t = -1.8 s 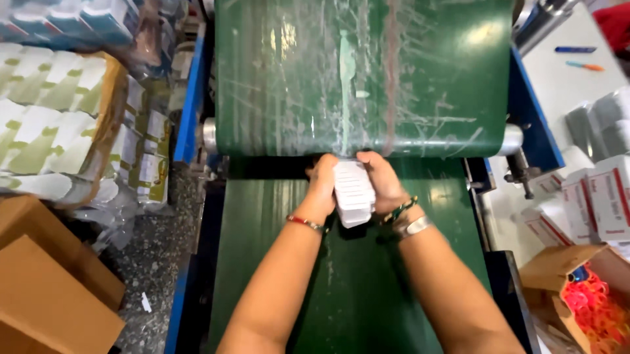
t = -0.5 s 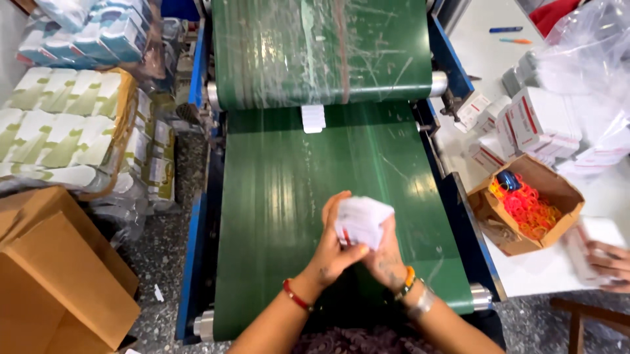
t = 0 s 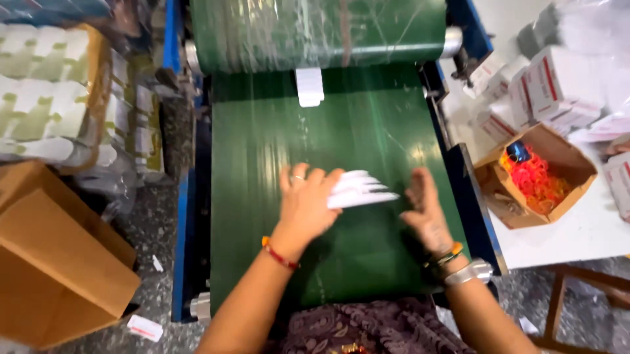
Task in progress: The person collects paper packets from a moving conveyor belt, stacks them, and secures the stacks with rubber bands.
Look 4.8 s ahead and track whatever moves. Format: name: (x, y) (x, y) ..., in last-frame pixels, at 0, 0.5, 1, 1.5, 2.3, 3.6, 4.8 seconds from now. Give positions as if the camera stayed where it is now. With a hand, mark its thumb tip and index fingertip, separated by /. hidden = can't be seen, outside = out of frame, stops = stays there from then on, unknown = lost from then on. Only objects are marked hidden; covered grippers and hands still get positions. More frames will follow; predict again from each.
stack of white paper packets: (346, 191) (324, 198) (314, 203) (387, 197) (388, 206) (360, 219) (358, 238)
small batch of white paper packets: (309, 87) (309, 87) (309, 87) (309, 87) (320, 102) (359, 189) (369, 201)
left hand: (339, 208)/(341, 171) (325, 216)/(325, 165) (299, 221)/(290, 172) (302, 117)/(307, 121) (311, 99)/(307, 103) (362, 234)/(366, 185) (351, 199)/(355, 187)
right hand: (403, 218)/(417, 168) (344, 214)/(355, 157) (316, 226)/(302, 182) (379, 217)/(390, 177) (383, 224)/(390, 185) (374, 237)/(374, 190) (365, 258)/(367, 209)

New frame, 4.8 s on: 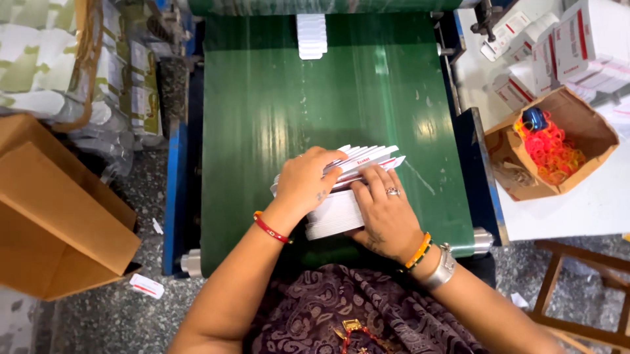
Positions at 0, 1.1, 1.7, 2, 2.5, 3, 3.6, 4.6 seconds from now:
stack of white paper packets: (345, 211) (345, 228) (336, 215) (334, 212) (343, 195) (341, 186) (345, 191) (383, 199)
small batch of white paper packets: (349, 164) (333, 177) (331, 178) (330, 172) hidden hidden hidden hidden
large batch of white paper packets: (312, 36) (312, 36) (312, 36) (312, 36) (312, 36) (312, 36) (312, 36) (308, 72)
left hand: (339, 171)/(344, 159) (329, 169)/(343, 154) (324, 155)/(329, 149) (335, 165)/(330, 161) (349, 172)/(360, 145) (338, 218)/(328, 162) (332, 217)/(333, 165) (302, 92)/(302, 93)
right hand: (351, 233)/(355, 181) (355, 248)/(358, 199) (345, 242)/(343, 183) (344, 241)/(343, 184) (345, 221)/(353, 163) (342, 221)/(340, 163) (345, 218)/(364, 151) (378, 223)/(393, 174)

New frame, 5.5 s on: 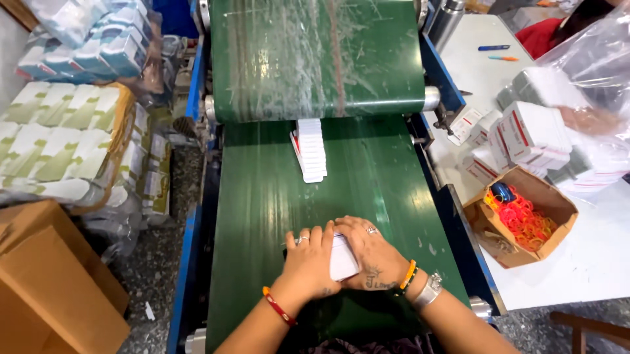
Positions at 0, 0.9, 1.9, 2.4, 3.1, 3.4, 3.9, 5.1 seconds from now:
stack of white paper packets: (335, 258) (319, 253) hidden hidden (360, 248) (348, 236) (308, 218) (334, 283)
thin rubber band: hidden hidden hidden (364, 252) (401, 223) (364, 251) (346, 271) hidden
left hand: (341, 287)/(328, 222) (305, 260)/(304, 234) unknown
right hand: (346, 281)/(337, 225) (494, 217)/(498, 213) (499, 207)/(504, 211) (369, 259)/(371, 244) (466, 238)/(435, 222) (416, 344)/(370, 255) (375, 315)/(360, 283) (347, 316)/(345, 246)

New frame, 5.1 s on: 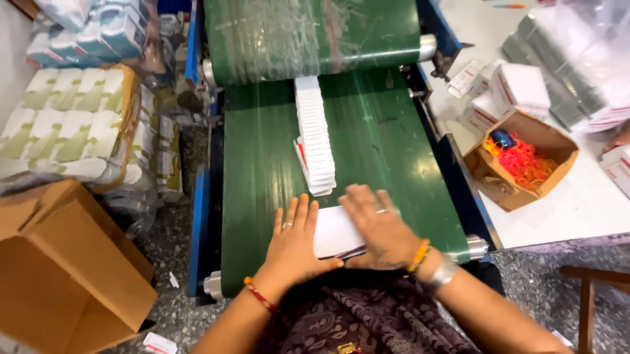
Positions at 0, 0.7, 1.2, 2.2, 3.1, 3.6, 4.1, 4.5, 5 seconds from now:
stack of white paper packets: (337, 232) outside (585, 209) stops
few red-striped white packets: hidden (310, 170) (283, 243) (372, 208) (388, 211) (391, 216) (389, 241) (407, 229) (393, 233)
left hand: (336, 255)/(311, 198) (311, 177)/(308, 185) (268, 240)/(266, 241) (351, 240)/(351, 248) (306, 214)/(318, 212) (334, 243)/(326, 228) (371, 239)/(374, 237) (395, 246)/(393, 262) (327, 214)/(339, 216)
right hand: (351, 261)/(345, 195) (597, 231)/outside (430, 225)/(427, 211) (373, 209)/(365, 203) (394, 210)/(398, 184) (393, 223)/(402, 192) (395, 251)/(403, 206) (408, 235)/(419, 196) (404, 234)/(411, 199)

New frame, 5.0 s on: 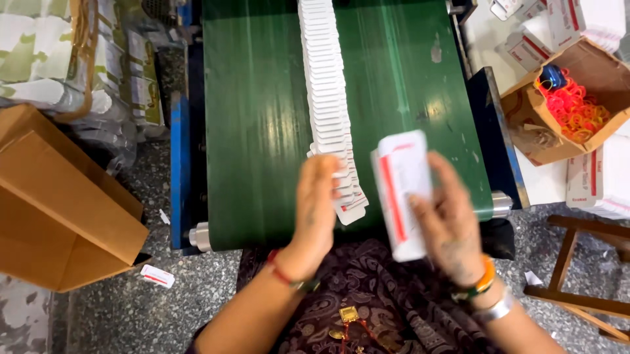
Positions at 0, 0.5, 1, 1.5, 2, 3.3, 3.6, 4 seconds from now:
few red-striped white packets: (404, 195) (393, 188) (414, 184) (376, 200) hidden hidden hidden hidden
large batch of white paper packets: (329, 110) (329, 110) (326, 127) (326, 107) (333, 88) (347, 188) (371, 184) (356, 152)
left hand: (330, 169)/(342, 172) (317, 216)/(324, 213) (325, 212)/(335, 204) (330, 163)/(319, 148) (318, 78)/(308, 87) (350, 212)/(330, 174) (362, 232)/(322, 125) (337, 176)/(350, 124)
right hand: (416, 197)/(429, 156) (400, 191)/(412, 159) (422, 192)/(440, 156) (385, 197)/(381, 175) (361, 71)/(324, 82) (356, 200)/(343, 183) (387, 159)/(354, 154) (413, 184)/(443, 120)

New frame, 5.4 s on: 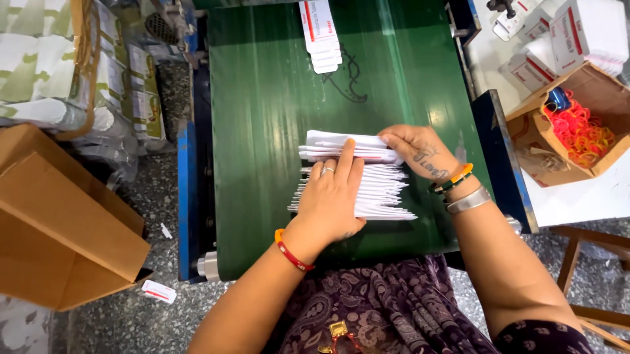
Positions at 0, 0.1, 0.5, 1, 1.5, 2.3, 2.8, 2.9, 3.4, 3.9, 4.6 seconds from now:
large batch of white paper packets: (352, 179) (351, 178) (351, 187) (355, 194) (348, 190) (336, 177) (368, 186) (393, 199) (387, 197) (392, 167) (393, 162)
small batch of red-striped packets: (320, 35) (320, 35) (320, 35) (320, 35) (320, 35) (320, 35) (320, 35) (331, 54) (447, 117) hidden hidden
left hand: (358, 223)/(355, 157) (357, 224)/(357, 157) (358, 232)/(357, 172) (361, 229)/(364, 177) (352, 216)/(359, 161) (329, 207)/(315, 148) (314, 70)/(286, 67) (327, 66)/(293, 65) (380, 139)/(381, 127) (388, 196)/(393, 130) (368, 198)/(380, 127)
right hand: (386, 137)/(379, 140) (384, 137)/(377, 140) (386, 130)/(381, 131) (380, 152)/(376, 150) (377, 202)/(367, 160) (356, 201)/(343, 148) (374, 216)/(370, 159) (395, 227)/(392, 169) (395, 223)/(392, 166) (389, 195)/(399, 139) (396, 198)/(435, 120)

